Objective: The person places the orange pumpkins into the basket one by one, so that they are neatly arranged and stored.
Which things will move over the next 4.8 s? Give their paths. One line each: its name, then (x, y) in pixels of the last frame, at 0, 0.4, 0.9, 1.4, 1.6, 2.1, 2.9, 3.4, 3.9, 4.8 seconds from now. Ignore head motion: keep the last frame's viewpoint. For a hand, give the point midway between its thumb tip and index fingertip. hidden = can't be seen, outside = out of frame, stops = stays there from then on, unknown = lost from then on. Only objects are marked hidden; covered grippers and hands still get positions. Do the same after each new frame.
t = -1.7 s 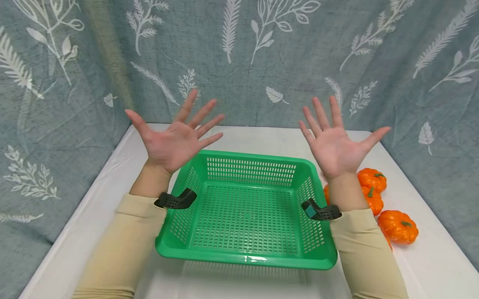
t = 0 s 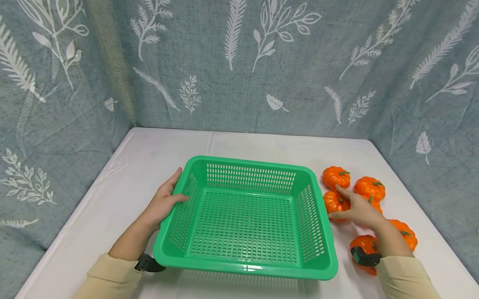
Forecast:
small orange pumpkin: (337, 205) (335, 204) (335, 204) (335, 178) (320, 166) (250, 168) (210, 193) (208, 199) stops
right hand: (319, 198) (319, 200) (321, 201) (323, 175) (308, 164) (241, 167) (204, 191) (201, 197) (200, 194) (258, 173)

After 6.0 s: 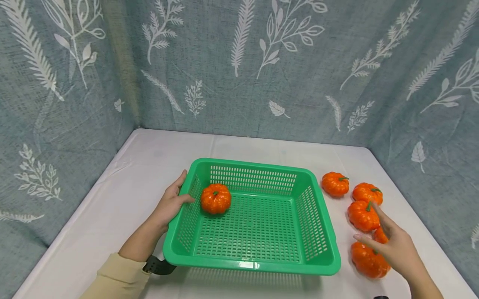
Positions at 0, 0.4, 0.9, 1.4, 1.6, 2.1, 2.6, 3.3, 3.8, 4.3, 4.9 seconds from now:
small orange pumpkin: (370, 258) (370, 258) (370, 258) (371, 257) (371, 257) (373, 247) (367, 213) (305, 174) (273, 175) (250, 186) (245, 196)
right hand: (351, 214) (353, 231) (358, 241) (357, 245) (356, 246) (359, 238) (352, 207) (291, 171) (260, 171) (238, 183) (233, 194)

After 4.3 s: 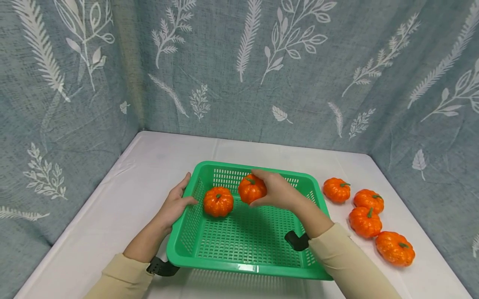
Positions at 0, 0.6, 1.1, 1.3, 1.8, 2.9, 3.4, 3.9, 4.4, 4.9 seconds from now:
small orange pumpkin: (253, 189) (247, 199) (247, 202) stops
right hand: (241, 186) (235, 197) (234, 199) (234, 200) (236, 200) (236, 194) (267, 168) (308, 157) (324, 169) (325, 179)

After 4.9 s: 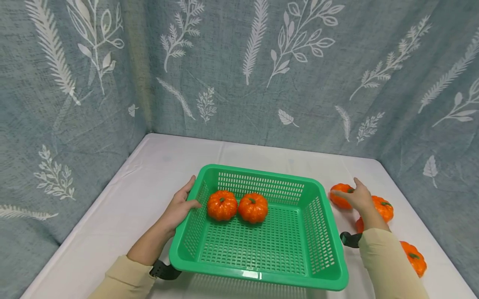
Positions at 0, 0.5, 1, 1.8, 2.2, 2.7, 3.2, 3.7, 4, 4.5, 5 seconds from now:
small orange pumpkin: (342, 196) (342, 196) (342, 195) (348, 189) (346, 175) (330, 165) (301, 174) (285, 188) (283, 197) (283, 205) (283, 209)
right hand: (332, 183) (334, 188) (333, 191) (338, 186) (335, 173) (319, 163) (291, 171) (274, 186) (272, 194) (271, 202) (271, 206)

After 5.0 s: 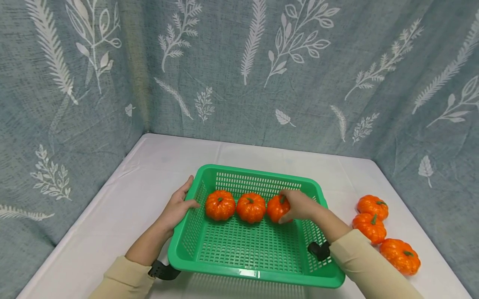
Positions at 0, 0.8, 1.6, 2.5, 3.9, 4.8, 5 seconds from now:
small orange pumpkin: (400, 257) (400, 257) (400, 257) (400, 257) (400, 257) (406, 258) (411, 248)
right hand: (269, 205) (271, 207) (273, 197) (336, 183) (392, 243) (391, 246) (398, 239)

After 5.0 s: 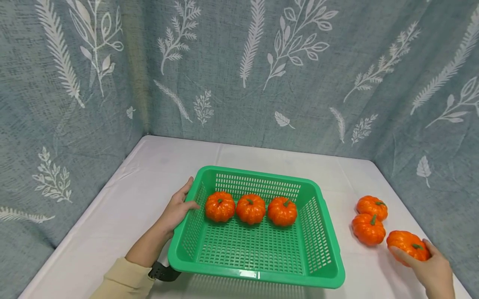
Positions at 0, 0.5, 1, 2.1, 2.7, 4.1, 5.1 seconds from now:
small orange pumpkin: (408, 248) (394, 219) (351, 196) (270, 197) (235, 222) (210, 237) (210, 237)
right hand: (398, 240) (383, 210) (339, 189) (257, 193) (224, 220) (200, 234) (202, 232)

